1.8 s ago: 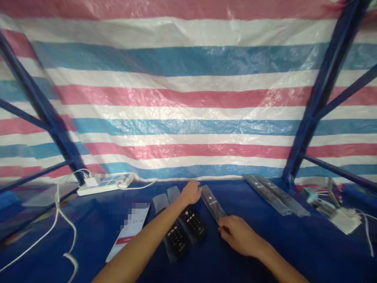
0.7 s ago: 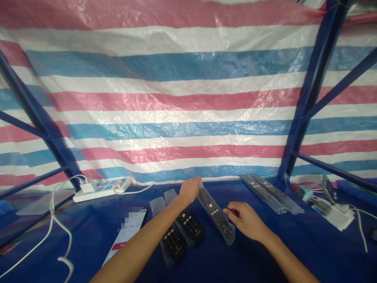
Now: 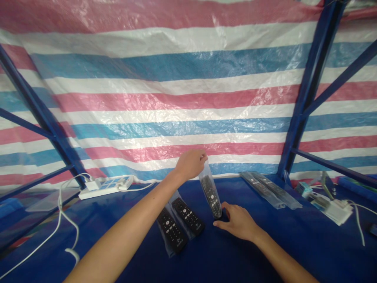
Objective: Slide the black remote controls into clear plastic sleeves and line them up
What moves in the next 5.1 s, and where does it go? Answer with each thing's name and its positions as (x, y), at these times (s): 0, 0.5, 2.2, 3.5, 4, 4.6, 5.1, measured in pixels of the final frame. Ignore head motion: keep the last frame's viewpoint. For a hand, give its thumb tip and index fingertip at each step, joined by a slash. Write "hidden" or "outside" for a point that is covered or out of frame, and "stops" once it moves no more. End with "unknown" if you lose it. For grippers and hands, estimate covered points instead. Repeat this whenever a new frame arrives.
black remote control: (211, 197) (216, 198) (203, 205) stops
clear plastic sleeve: (209, 189) (198, 158) (200, 204) stops
black remote control: (260, 188) (260, 188) (256, 185) (223, 201) (221, 198) (221, 191) (220, 191)
clear plastic sleeve: (263, 190) (263, 190) (257, 186) (224, 202) (223, 197) (221, 190) (220, 185)
left hand: (205, 157)/(204, 161) (198, 130)/(197, 134) (188, 179)/(188, 180) (210, 185)/(207, 181) (205, 182)/(205, 185) (206, 164)/(206, 166) (209, 156)/(208, 161)
right hand: (216, 222)/(221, 215) (220, 215)/(224, 215) (259, 195)/(264, 193) (230, 203)/(238, 214) (232, 202)/(239, 212) (232, 198)/(239, 206) (229, 216)/(232, 208)

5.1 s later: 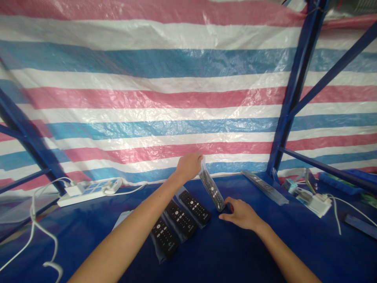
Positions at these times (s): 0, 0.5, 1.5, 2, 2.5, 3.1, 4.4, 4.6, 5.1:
black remote control: (212, 191) (212, 192) (216, 191) (213, 200) stops
clear plastic sleeve: (210, 187) (209, 180) (204, 195) (209, 196) stops
black remote control: (263, 186) (263, 186) (263, 186) (263, 186) (258, 183) (226, 192) (231, 194) (234, 190) (236, 191)
clear plastic sleeve: (266, 188) (266, 188) (266, 188) (266, 188) (258, 183) (225, 191) (232, 196) (233, 190) (229, 184)
left hand: (201, 156)/(200, 161) (204, 148)/(203, 154) (188, 180)/(190, 183) (187, 176)/(187, 177) (192, 176)/(194, 178) (207, 182)/(207, 183) (210, 179)/(213, 176) (214, 167)/(217, 167) (218, 151)/(218, 156)
right hand: (221, 216)/(224, 207) (214, 209)/(219, 205) (224, 208)/(230, 212) (243, 190)/(249, 190) (259, 194)/(259, 199) (235, 210)/(240, 219) (242, 193)/(250, 206) (245, 190)/(253, 204) (239, 210)/(245, 208)

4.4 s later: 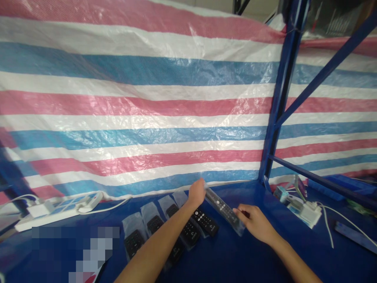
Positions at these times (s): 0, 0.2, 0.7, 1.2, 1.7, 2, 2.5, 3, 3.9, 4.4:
black remote control: (223, 208) (225, 204) (226, 206) (226, 209) (242, 187) (226, 197) (217, 210) (216, 212) (232, 198) (239, 201)
clear plastic sleeve: (224, 210) (225, 203) (220, 198) (207, 172) (213, 197) (212, 205) (209, 207) (206, 206) (208, 203) (205, 199)
left hand: (202, 190)/(205, 187) (205, 178)/(209, 177) (208, 161)/(208, 166) (202, 141)/(204, 144) (192, 175)/(194, 181) (193, 188)/(196, 190) (194, 185)/(195, 185) (234, 249)/(230, 248) (236, 222)/(227, 218) (216, 210)/(218, 212)
right hand: (234, 207)/(242, 221) (237, 203)/(245, 218) (231, 226)/(238, 223) (233, 226)/(239, 226) (243, 202)/(251, 209) (232, 213)/(239, 217) (227, 222)/(232, 223) (227, 219)/(233, 218) (238, 208)/(243, 213) (246, 210)/(252, 217)

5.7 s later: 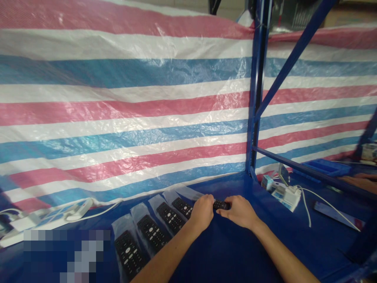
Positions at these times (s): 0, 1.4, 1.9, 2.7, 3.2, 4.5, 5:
black remote control: (183, 208) (183, 208) (183, 208) (183, 208) (180, 212) (201, 202) (200, 203)
clear plastic sleeve: (177, 202) (177, 202) (177, 202) (177, 202) (162, 205) (173, 204) (178, 204)
black remote control: (216, 204) (206, 205) (206, 200) (221, 185) (225, 187) stops
clear plastic sleeve: (193, 195) (207, 206) (204, 200) (220, 185) (227, 189) stops
left hand: (209, 200)/(213, 205) (213, 244)/(215, 239) (210, 261)/(213, 264) (209, 256)/(211, 257) (191, 230)/(193, 227) (193, 220)/(195, 220) (193, 222)/(195, 220)
right hand: (219, 210)/(225, 212) (225, 206)/(222, 204) (213, 207)/(220, 208) (219, 191)/(226, 189) (196, 221)/(202, 219) (210, 214)/(218, 211) (210, 215)/(218, 210)

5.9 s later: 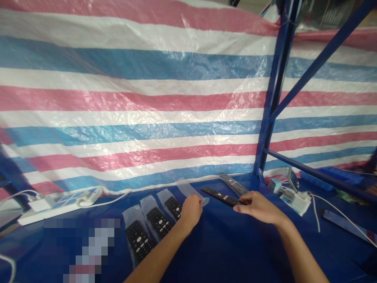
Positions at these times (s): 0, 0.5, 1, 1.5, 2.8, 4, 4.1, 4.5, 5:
black remote control: (174, 208) (174, 208) (174, 208) (174, 208) (174, 208) (172, 214) (173, 215) (191, 210) (197, 211)
black remote control: (221, 197) (223, 208) (219, 209) (214, 209) (201, 205) (223, 191) stops
clear plastic sleeve: (192, 193) (190, 191) (187, 190) (180, 190) (199, 203) (226, 194) stops
left hand: (200, 200)/(201, 207) (197, 200)/(199, 207) (194, 203)/(198, 205) (194, 203)/(199, 203) (219, 221)/(226, 223) (184, 234)/(184, 237) (183, 235)/(184, 239) (186, 233)/(186, 232) (180, 229)/(185, 231)
right hand: (234, 206)/(247, 213) (239, 217)/(247, 221) (230, 218)/(240, 221) (223, 218)/(231, 220) (224, 215)/(221, 215) (187, 230)/(196, 222) (184, 232)/(194, 225) (205, 223)/(211, 220) (208, 224)/(213, 219)

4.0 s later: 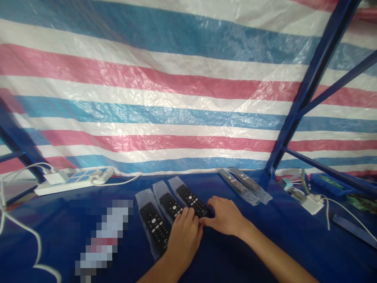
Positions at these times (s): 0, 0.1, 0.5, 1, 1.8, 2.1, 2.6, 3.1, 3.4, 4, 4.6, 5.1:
black remote control: (193, 202) (193, 202) (210, 200) (215, 200) (223, 214) (222, 211) (215, 210) (208, 203) (205, 199) (209, 193) (225, 187) (225, 187)
clear plastic sleeve: (187, 198) (187, 198) (190, 197) (194, 193) (190, 187) (184, 188) (191, 191) (199, 193) (203, 199) (207, 191) (226, 189) (226, 189)
black remote control: (173, 208) (173, 208) (173, 208) (173, 208) (173, 208) (173, 208) (173, 208) (173, 208) (173, 208) (173, 208) (176, 214) (202, 204)
clear plastic sleeve: (168, 202) (168, 202) (168, 202) (168, 202) (168, 202) (168, 202) (168, 202) (168, 202) (168, 202) (168, 202) (168, 204) (184, 201)
left hand: (197, 221)/(197, 224) (197, 222)/(196, 225) (200, 221)/(199, 220) (193, 215)/(197, 218) (192, 206)/(196, 210) (189, 207)/(194, 209) (199, 213)/(206, 214) (204, 210)/(209, 216) (214, 229)/(221, 226) (188, 226)/(188, 223) (175, 236)/(176, 234) (177, 226)/(184, 224)
right hand: (201, 217)/(210, 211) (199, 219)/(207, 214) (219, 213)/(224, 211) (221, 214)/(225, 210) (230, 228)/(236, 229) (229, 225)/(234, 225) (216, 220)/(221, 223) (213, 218)/(219, 220) (223, 219)/(220, 214) (215, 202)/(220, 201) (181, 235)/(191, 228) (212, 214)/(217, 211)

